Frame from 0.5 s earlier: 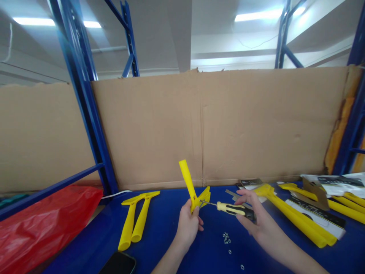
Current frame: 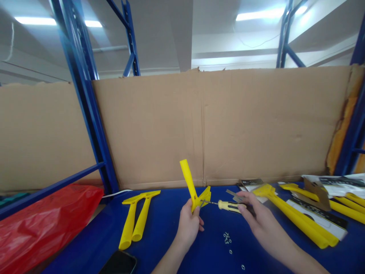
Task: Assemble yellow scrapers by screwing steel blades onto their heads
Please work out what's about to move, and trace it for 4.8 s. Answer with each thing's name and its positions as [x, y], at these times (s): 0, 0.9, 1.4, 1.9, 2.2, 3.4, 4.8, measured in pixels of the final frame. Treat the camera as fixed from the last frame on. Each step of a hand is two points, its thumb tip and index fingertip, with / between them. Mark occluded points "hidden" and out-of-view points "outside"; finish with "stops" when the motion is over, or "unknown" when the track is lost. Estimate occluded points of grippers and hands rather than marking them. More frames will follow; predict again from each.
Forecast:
yellow and black screwdriver: [230, 206] [232, 208] [230, 207] [232, 206] [230, 206] [230, 210] [235, 197]
left hand: [205, 201]/[201, 202] [207, 202]/[203, 203] [207, 201]/[202, 201] [204, 205]/[203, 202] [201, 206]/[201, 199] [203, 204]/[200, 200] [199, 198]/[196, 196]
right hand: [239, 205]/[235, 197] [242, 201]/[237, 196] [240, 205]/[235, 197] [242, 204]/[237, 195] [239, 207]/[235, 191] [236, 213]/[234, 213] [243, 196]/[239, 194]

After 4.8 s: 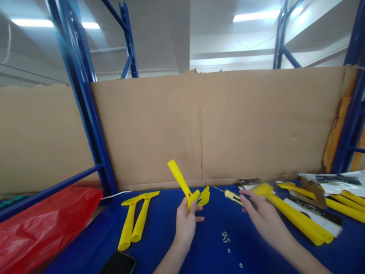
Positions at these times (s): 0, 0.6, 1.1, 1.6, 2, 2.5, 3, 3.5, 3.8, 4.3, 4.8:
yellow scraper with fitted blade: [183, 184] [198, 183] [215, 203] [256, 190] [276, 197] [305, 208] stops
yellow and black screwdriver: [233, 196] [231, 212] [230, 220] stops
yellow scraper handle: [141, 216] [141, 216] [141, 216] [141, 216] [141, 216] [141, 217] [162, 199] [185, 215] [196, 224] [202, 235] [204, 236]
steel blade: hidden hidden hidden [246, 205] [246, 205] [246, 205] [243, 204] [241, 200] [235, 199] [222, 197] [214, 202]
left hand: [198, 198]/[196, 196] [203, 198]/[198, 200] [199, 192]/[204, 198] [205, 214]/[208, 202] [202, 212]/[202, 204] [164, 203]/[163, 202] [161, 206]/[163, 199] [190, 195]/[187, 194] [201, 203]/[197, 199] [212, 212]/[208, 207] [210, 198]/[214, 213]
right hand: [241, 195]/[237, 193] [237, 212]/[233, 205] [235, 209]/[225, 196] [265, 195]/[260, 192] [285, 201]/[279, 197] [261, 196]/[260, 192] [251, 208]/[243, 203] [244, 203]/[244, 209] [237, 200]/[233, 201] [235, 201]/[224, 199] [231, 209]/[215, 204]

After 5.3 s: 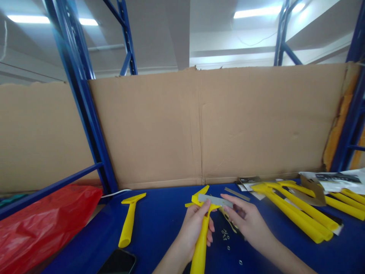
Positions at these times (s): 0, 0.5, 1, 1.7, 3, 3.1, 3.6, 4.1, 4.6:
yellow scraper handle: [202, 233] [201, 229] [198, 229] [200, 230] [208, 237] [208, 237] [213, 240] [223, 240] [218, 240]
steel blade: [216, 201] [218, 199] [223, 194] [225, 194] [216, 199] [217, 199] [211, 205] [216, 203] [215, 202]
left hand: [211, 195]/[216, 209] [195, 199]/[209, 211] [198, 197]/[197, 189] [204, 198]/[191, 189] [222, 209]/[204, 191] [223, 209]/[204, 191] [210, 197]/[209, 204] [209, 200]/[212, 203] [204, 199]/[207, 201]
right hand: [224, 205]/[218, 196] [225, 202]/[222, 199] [230, 197]/[226, 193] [234, 194]/[232, 194] [221, 202]/[223, 209] [221, 202]/[223, 211] [219, 207]/[225, 217] [223, 203]/[228, 212] [226, 196]/[226, 210]

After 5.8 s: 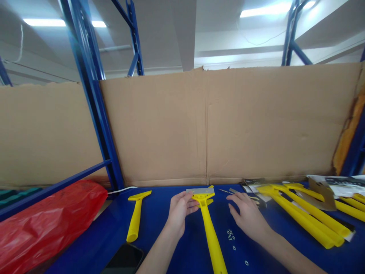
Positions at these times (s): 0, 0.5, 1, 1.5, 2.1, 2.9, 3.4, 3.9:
steel blade: [199, 190] [200, 192] [201, 192] [201, 193] [206, 197] [208, 200] [211, 199] [210, 196]
yellow clamp plate: [209, 202] hidden hidden hidden [226, 192] [226, 188] [227, 191] [236, 187]
left hand: [192, 191]/[192, 192] [193, 192]/[195, 193] [193, 192]/[195, 193] [194, 193]/[196, 194] [198, 196]/[200, 197] [201, 196]/[203, 199] [202, 194]/[205, 199] [206, 198]/[208, 197]
right hand: [231, 202]/[225, 200] [211, 204]/[203, 198] [213, 206]/[210, 206] unknown

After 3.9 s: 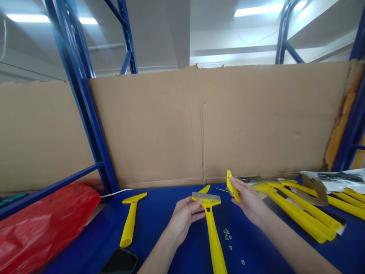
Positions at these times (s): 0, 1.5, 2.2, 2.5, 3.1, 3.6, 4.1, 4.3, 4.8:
yellow scraper handle: [212, 232] [211, 233] [211, 234] [210, 231] [218, 232] [237, 218] [240, 222] [240, 221] [240, 227]
steel blade: [206, 196] hidden [207, 198] [205, 194] [205, 192] [213, 186] [221, 181] [219, 181] [213, 188]
yellow clamp plate: [232, 186] [206, 201] [206, 204] [205, 200] [206, 197] [222, 185] [222, 187] [221, 186] [215, 193]
left hand: [202, 199]/[204, 197] [206, 201]/[206, 198] [205, 200]/[205, 200] [202, 197]/[202, 196] [204, 195]/[204, 196] [217, 216]/[218, 214] [225, 233]/[227, 235] [225, 237]/[226, 239] [204, 196]/[204, 199]
right hand: [227, 179]/[227, 180] [211, 198]/[208, 200] [209, 203]/[207, 199] [207, 195]/[207, 202] [207, 198]/[206, 212] [225, 189]/[225, 195] [222, 188]/[223, 199] [221, 188]/[223, 200] [214, 195]/[219, 207]

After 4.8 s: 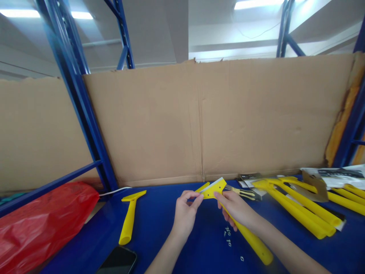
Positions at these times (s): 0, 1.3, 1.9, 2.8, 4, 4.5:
yellow scraper handle: [238, 224] [236, 226] [241, 224] [193, 171] [199, 176] [202, 176]
steel blade: [212, 185] [208, 188] [207, 189] [206, 192] hidden hidden
left hand: [203, 194]/[203, 197] [206, 194]/[202, 189] [203, 202]/[209, 198] [202, 197]/[199, 194] [215, 202]/[208, 202] [215, 203]/[210, 203]
right hand: [212, 192]/[218, 204] [211, 192]/[215, 209] [213, 193]/[215, 208] [229, 226]/[223, 223] [206, 202]/[204, 206] [208, 201]/[209, 204]

